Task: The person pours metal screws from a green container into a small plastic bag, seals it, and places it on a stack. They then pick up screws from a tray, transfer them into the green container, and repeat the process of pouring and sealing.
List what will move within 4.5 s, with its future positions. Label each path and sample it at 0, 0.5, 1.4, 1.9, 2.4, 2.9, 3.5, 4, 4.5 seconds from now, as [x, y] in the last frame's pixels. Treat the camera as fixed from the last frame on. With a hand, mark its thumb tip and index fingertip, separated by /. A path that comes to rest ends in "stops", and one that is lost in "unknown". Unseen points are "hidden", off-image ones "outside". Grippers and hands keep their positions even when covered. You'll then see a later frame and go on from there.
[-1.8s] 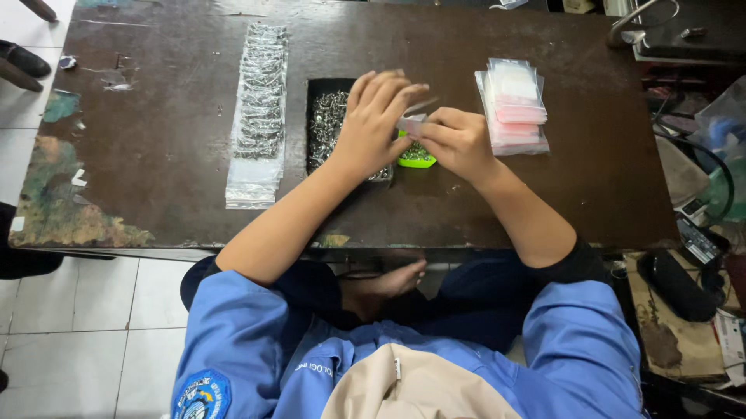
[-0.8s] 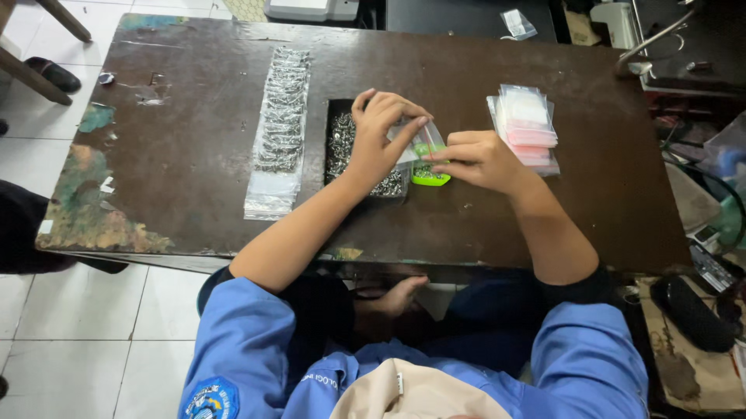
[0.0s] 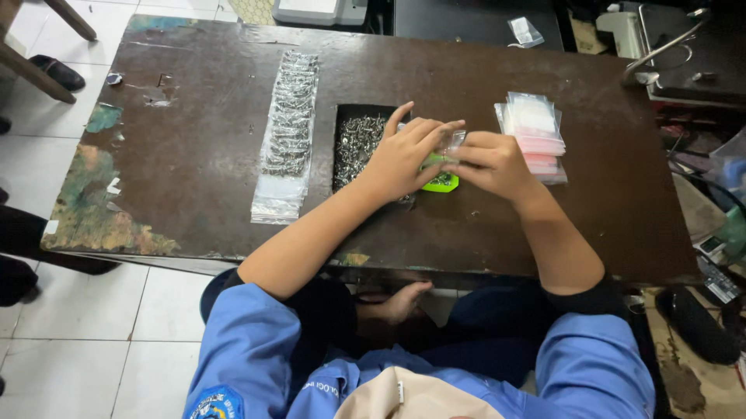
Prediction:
small green plastic container: [439, 175] [439, 175] [439, 175] [439, 175] [439, 175] [439, 175] [479, 126] [480, 83] [464, 88]
small clear zip bag: [444, 145] [441, 151] [446, 163] [446, 166] [447, 168] [440, 152] [423, 119] [428, 126] [426, 128]
left hand: [450, 165]/[453, 129] [447, 172]/[451, 119] [454, 180]/[457, 121] [456, 186]/[461, 126] [465, 206]/[462, 132] [457, 169]/[451, 134] [445, 141]/[421, 98] [448, 147]/[435, 104] [445, 146]/[431, 101]
right hand: [442, 166]/[445, 158] [457, 144]/[454, 146] [454, 141]/[461, 137] [453, 141]/[465, 144] [454, 147]/[460, 143] [465, 139]/[459, 136] [481, 152]/[476, 98] [488, 117]/[491, 31] [473, 119]/[460, 43]

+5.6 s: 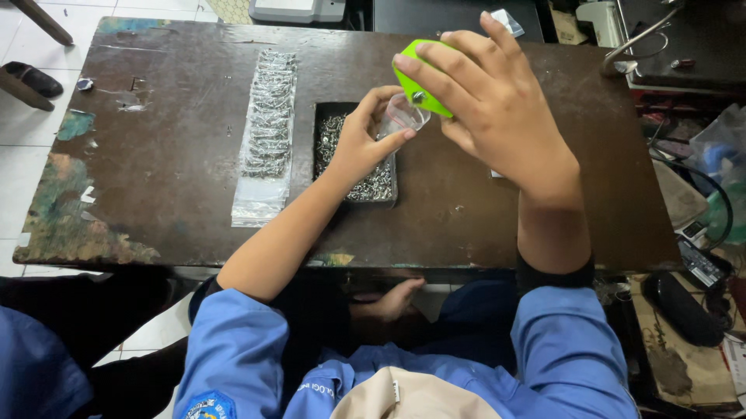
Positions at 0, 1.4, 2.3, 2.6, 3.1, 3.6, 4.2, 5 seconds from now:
small green plastic container: [422, 81] [433, 146] stops
small clear zip bag: [399, 118] [408, 127] [419, 112] [428, 113] [434, 114] [421, 106] [428, 123] [429, 123]
left hand: [415, 132]/[405, 94] [426, 137]/[410, 107] [417, 130]/[408, 120] [425, 145]/[417, 125] [415, 138]/[411, 122] [415, 127]/[408, 125] [421, 142]/[416, 124] [417, 142]/[415, 136]
right hand: [447, 99]/[403, 61] [411, 150]/[419, 145] [415, 146]/[426, 128] [422, 140]/[431, 124] [431, 133]/[435, 121] [427, 134]/[430, 123] [417, 139]/[422, 119] [423, 144]/[428, 130]

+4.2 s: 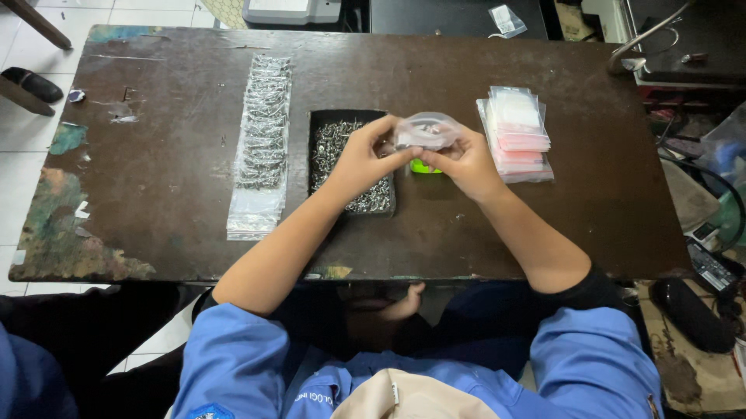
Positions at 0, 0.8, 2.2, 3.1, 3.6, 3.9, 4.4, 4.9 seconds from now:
small clear zip bag: [424, 134] [426, 133] [422, 147] [417, 154] [415, 155] [413, 157] [410, 152] [417, 153]
right hand: [413, 151]/[418, 130] [420, 155]/[425, 140] [428, 141]/[431, 139] [427, 147]/[431, 140] [428, 147]/[431, 145] [423, 151]/[429, 145] [425, 148]/[428, 141] [441, 135]/[451, 142]

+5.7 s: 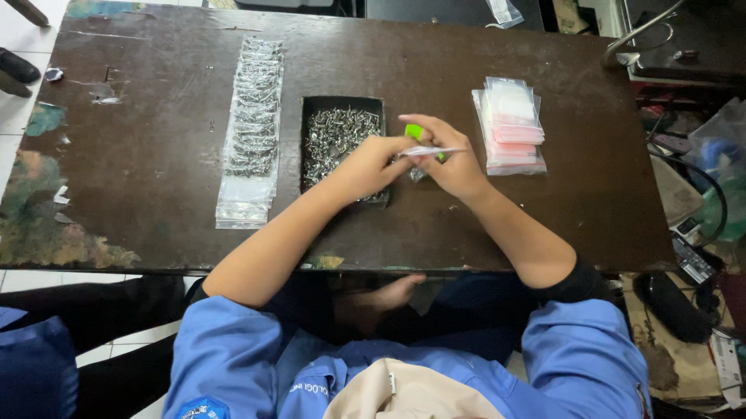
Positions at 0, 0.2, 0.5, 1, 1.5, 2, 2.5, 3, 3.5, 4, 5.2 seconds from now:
small clear zip bag: [424, 159] [426, 165] [426, 169] [424, 168] [424, 170] [420, 175] [426, 136] [430, 115] [426, 101] [427, 115] [309, 241]
left hand: [413, 162]/[420, 161] [416, 164]/[417, 169] [417, 164]/[413, 168] [415, 162]/[408, 165] [417, 168]/[404, 172] [419, 171]/[408, 174] [415, 151]/[414, 148] [416, 136]/[413, 128] [415, 131]/[410, 104] [417, 140]/[418, 125] [299, 263]/[296, 261]
right hand: [408, 160]/[406, 115] [408, 157]/[399, 142] [408, 160]/[403, 148] [412, 159]/[409, 147] [415, 160]/[411, 157] [416, 158]/[423, 157] [442, 122]/[437, 126] [450, 112]/[443, 118] [430, 128]/[436, 123] [459, 127]/[445, 132] [321, 254]/[332, 246]

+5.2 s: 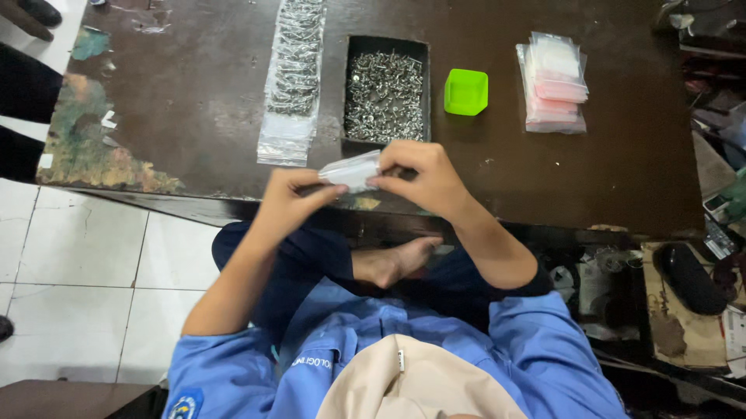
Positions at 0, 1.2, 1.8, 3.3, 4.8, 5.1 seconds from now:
small green plastic container: [466, 92] [466, 92] [465, 87] [549, 27] stops
small clear zip bag: [352, 173] [281, 135] [291, 136] stops
left hand: [343, 193]/[339, 191] [247, 125]/[257, 117] [324, 91]/[315, 50] [336, 104]/[325, 69] [375, 87]/[383, 78] [376, 87]/[386, 61]
right hand: [368, 182]/[379, 174] [325, 105]/[311, 101] [466, 117]/[458, 50] [401, 141]/[384, 117] [405, 76]/[393, 81] [416, 68]/[404, 64]

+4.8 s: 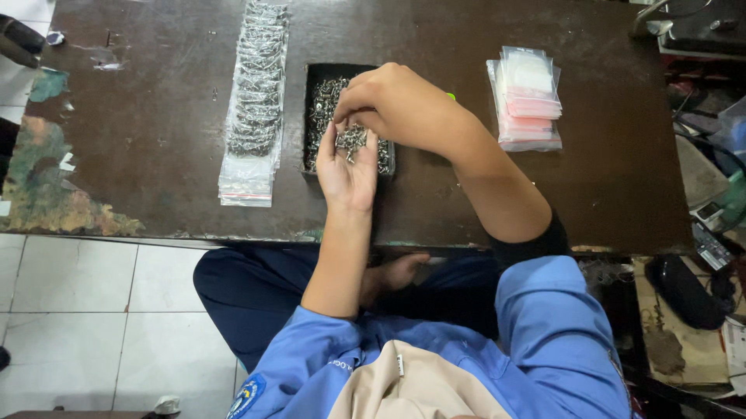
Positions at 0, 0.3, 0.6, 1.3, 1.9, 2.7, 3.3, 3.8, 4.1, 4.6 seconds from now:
left hand: [333, 123]/[341, 112] [333, 124]/[343, 96] [334, 124]/[342, 91] [330, 118]/[342, 101] [337, 127]/[346, 97] [337, 128]/[347, 96] [332, 127]/[345, 95] [330, 129]/[337, 122] [333, 130]/[341, 115] [337, 128]/[350, 97]
right hand: [354, 118]/[341, 124] [367, 108]/[355, 104] [441, 90]/[429, 83] [356, 137]/[357, 128] [368, 128]/[364, 126] [470, 77]/[445, 74] [395, 95]/[384, 82] [356, 142]/[353, 133] [360, 141]/[356, 130] [425, 103]/[412, 99]

